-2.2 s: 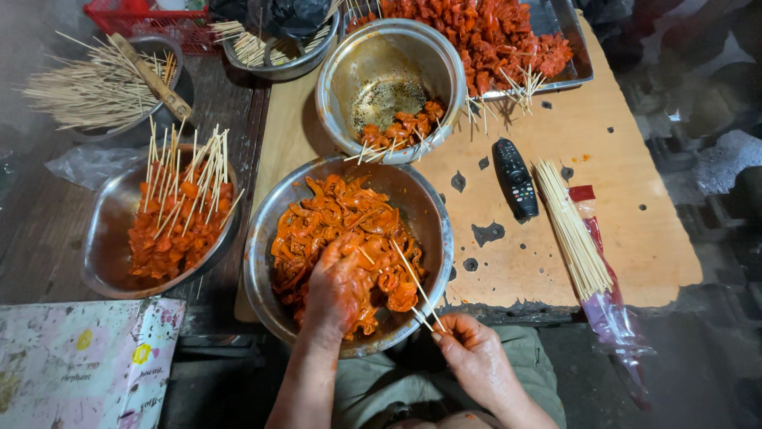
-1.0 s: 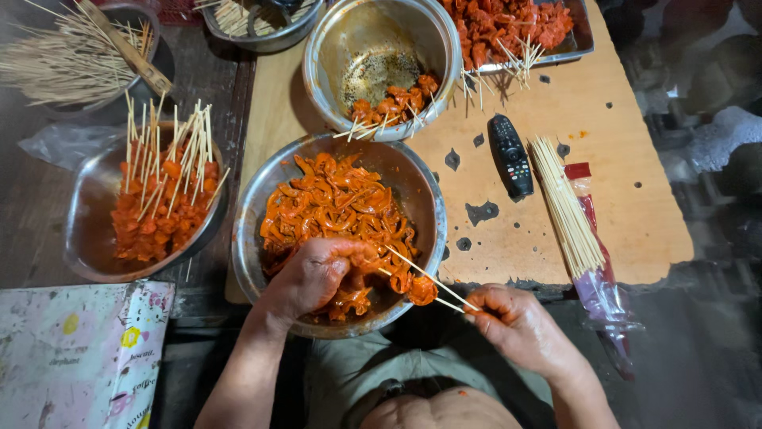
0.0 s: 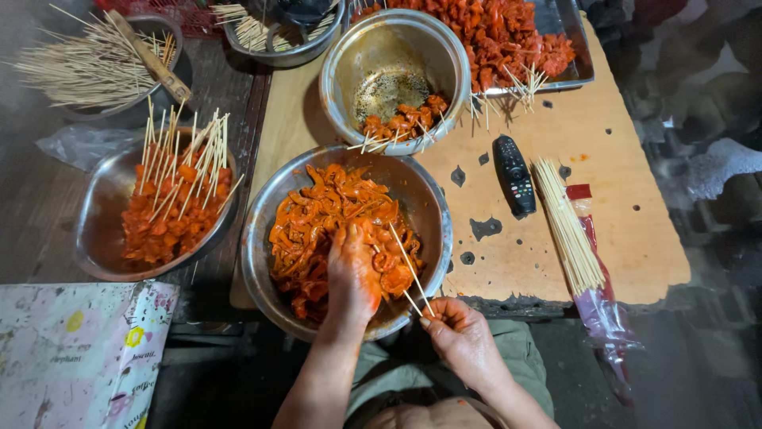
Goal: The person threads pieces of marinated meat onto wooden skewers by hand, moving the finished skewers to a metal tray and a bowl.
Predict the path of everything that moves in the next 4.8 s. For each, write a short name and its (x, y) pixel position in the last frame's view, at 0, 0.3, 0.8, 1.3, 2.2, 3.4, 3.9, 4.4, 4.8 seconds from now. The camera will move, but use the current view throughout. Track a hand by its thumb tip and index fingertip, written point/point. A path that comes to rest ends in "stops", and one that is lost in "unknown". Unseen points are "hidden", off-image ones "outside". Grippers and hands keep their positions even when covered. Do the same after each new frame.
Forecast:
wooden skewer loaded with meat: (399, 284) (393, 286) (393, 291) (389, 283) (378, 270) (415, 203) (398, 94) (403, 121) (403, 121)
thin wooden skewer: (414, 275) (408, 278) (413, 284) (414, 281) (403, 271) (439, 235) (411, 77) (410, 93) (469, 207)
marinated meat strip: (379, 256) (375, 264) (378, 268) (375, 259) (369, 244) (397, 173) (385, 84) hidden hidden
left hand: (354, 226)/(365, 211) (349, 225)/(362, 212) (349, 234)/(359, 232) (339, 237)/(354, 224) (361, 234)/(368, 227) (367, 257)/(358, 234) (327, 264)/(323, 238) (312, 235)/(306, 211) (351, 231)/(353, 233)
right hand: (424, 322)/(422, 317) (424, 327)/(423, 320) (434, 329)/(427, 324) (425, 321)/(419, 319) (406, 306)/(404, 307) (452, 261)/(451, 251) (427, 103)/(426, 99) (427, 118)/(425, 120) (479, 239)/(473, 240)

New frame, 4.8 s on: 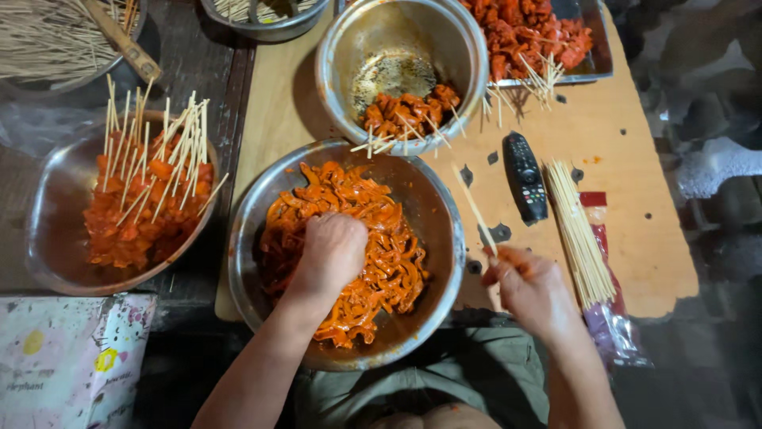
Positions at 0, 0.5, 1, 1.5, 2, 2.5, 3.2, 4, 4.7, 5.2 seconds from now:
thin wooden skewer: (482, 224) (412, 290) (406, 309) (418, 320) (448, 290) (451, 294) (437, 303) (438, 298) (400, 296) (398, 299)
left hand: (349, 243)/(351, 245) (372, 251)/(376, 231) (360, 282)/(370, 259) (354, 289)/(350, 267) (321, 212)/(323, 206) (334, 257)/(337, 235) (307, 274)/(317, 253) (334, 235)/(335, 232) (346, 259)/(358, 268) (365, 273)/(374, 268)
right hand: (494, 261)/(485, 259) (442, 333)/(426, 333) (435, 347)/(419, 347) (453, 360)/(445, 362) (482, 339)/(470, 332) (479, 343)/(464, 330) (469, 351)/(456, 340) (468, 348)/(456, 336) (431, 343)/(417, 326) (430, 344)/(416, 327)

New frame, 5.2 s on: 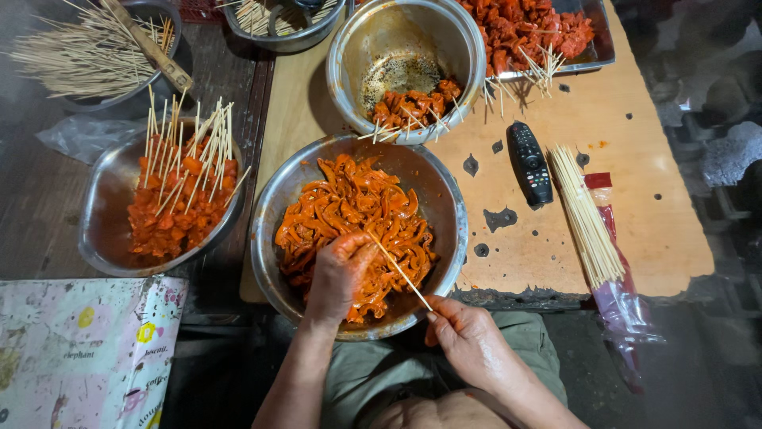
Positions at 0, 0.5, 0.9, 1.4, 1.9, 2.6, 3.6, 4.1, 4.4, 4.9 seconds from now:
thin wooden skewer: (404, 275) (461, 259) (461, 256) (412, 264) (409, 277) (414, 280) (398, 292) (394, 292) (406, 281) (397, 283)
curled marinated meat piece: hidden hidden hidden (371, 222) (382, 239) (373, 242) (372, 244) (369, 243) (367, 269) (364, 250)
left hand: (371, 247)/(380, 245) (332, 224)/(329, 224) (334, 205)/(331, 205) (374, 227)/(383, 213) (377, 253)/(391, 227) (359, 227)/(361, 217) (368, 242)/(377, 236) (352, 240)/(374, 231) (347, 250)/(358, 250) (354, 230)/(363, 220)
right hand: (433, 316)/(421, 302) (483, 308)/(470, 294) (482, 304)/(469, 291) (443, 308)/(428, 297) (436, 316)/(419, 306) (447, 323)/(429, 314) (425, 328)/(406, 322) (408, 312)/(390, 308) (423, 307)/(405, 301) (420, 320)/(405, 308)

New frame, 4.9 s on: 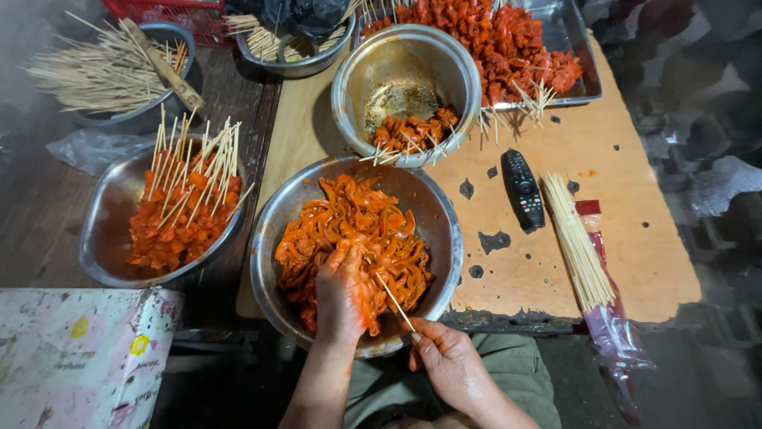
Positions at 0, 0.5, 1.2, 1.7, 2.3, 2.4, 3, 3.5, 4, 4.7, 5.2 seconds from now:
thin wooden skewer: (394, 302) (391, 311) (432, 287) (446, 274) (408, 283) (407, 287) (406, 295) (442, 275) (463, 267) (450, 275) (445, 278)
curled marinated meat piece: (363, 268) (355, 268) (435, 298) (450, 285) (415, 298) (413, 300) (414, 309) (450, 288) (469, 280) (457, 287) (452, 291)
small marinated meat strip: hidden hidden hidden hidden (372, 238) (371, 243) (389, 280) (426, 262) (448, 257) (435, 262) (431, 265)
left hand: (353, 248)/(363, 239) (348, 264)/(355, 241) (378, 248)/(383, 220) (364, 223)/(365, 218) (371, 237)/(381, 241) (373, 241)/(383, 244) (381, 295)/(388, 285) (332, 212)/(336, 207) (384, 205)/(385, 206) (355, 236)/(355, 232) (359, 217)/(366, 209)
right hand: (416, 339)/(401, 326) (416, 346)/(401, 334) (453, 327)/(441, 336) (466, 313)/(450, 314) (435, 327)/(421, 325) (435, 328)/(419, 327) (435, 334)/(423, 336) (468, 319)/(456, 314) (485, 310)/(473, 305) (475, 318)/(462, 311) (470, 322)/(457, 315)

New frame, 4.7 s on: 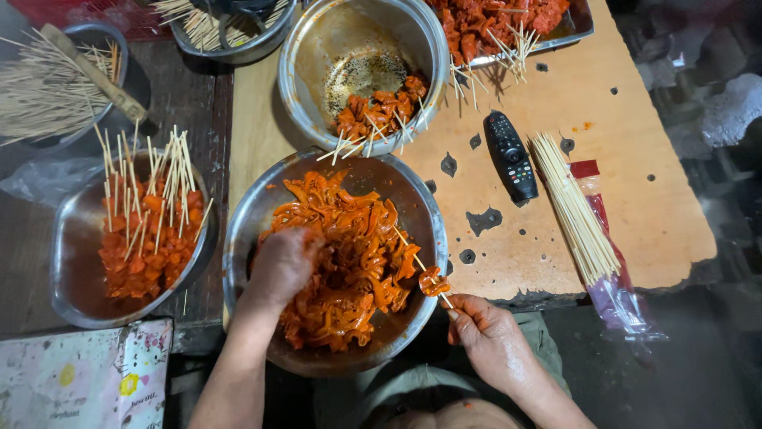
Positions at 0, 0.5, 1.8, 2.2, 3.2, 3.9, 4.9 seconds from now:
thin wooden skewer: (425, 271) (419, 275) (411, 278) (400, 287) (437, 263) (430, 263) (414, 279)
curled marinated meat piece: (433, 282) (428, 288) (421, 293) (409, 301) (445, 277) (439, 276) (423, 291)
small marinated meat strip: (407, 259) (403, 263) (396, 265) (383, 278) (420, 253) (412, 253) (398, 268)
left hand: (318, 243)/(318, 238) (319, 221)/(327, 210) (336, 222)/(337, 212) (327, 225)/(333, 219) (340, 218)/(343, 218) (347, 268)/(352, 265) (342, 241)/(350, 235)
right hand: (454, 314)/(442, 307) (450, 320)/(437, 313) (441, 323)/(428, 316) (433, 328)/(420, 320) (464, 310)/(452, 300) (458, 310)/(448, 300) (446, 323)/(431, 316)

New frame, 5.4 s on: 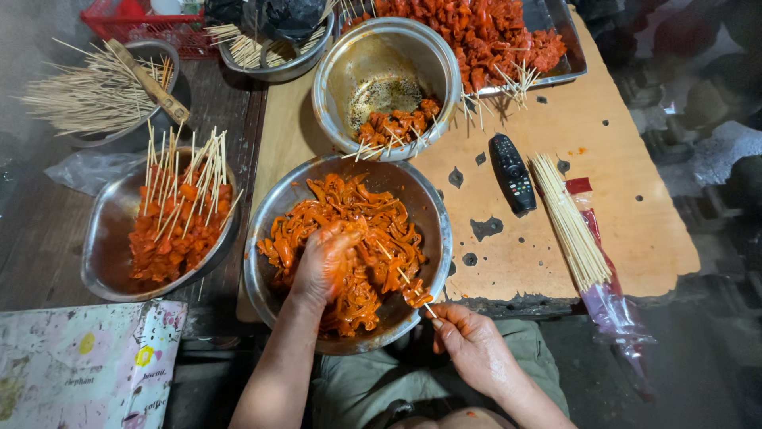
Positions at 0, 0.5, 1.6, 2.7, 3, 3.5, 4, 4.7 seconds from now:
thin wooden skewer: (408, 282) (401, 288) (395, 299) (376, 301) (375, 303) (399, 290) (393, 286) (389, 294)
curled marinated meat piece: (417, 294) (412, 301) (402, 310) (379, 307) (374, 303) (397, 285) (393, 288) (390, 298)
marinated meat strip: (356, 235) (354, 245) (356, 262) (349, 266) (348, 268) (368, 301) (359, 263) (356, 271)
left hand: (351, 234)/(352, 227) (352, 234)/(348, 218) (338, 242)/(349, 227) (332, 246)/(338, 229) (333, 249)/(345, 232) (361, 278)/(377, 284) (338, 248)/(344, 232) (341, 260)/(349, 239)
right hand: (436, 322)/(422, 318) (435, 329)/(421, 323) (427, 335)/(411, 330) (402, 334)/(388, 326) (395, 330)/(381, 322) (412, 312)/(401, 302) (411, 317)/(399, 307) (410, 322)/(399, 313)

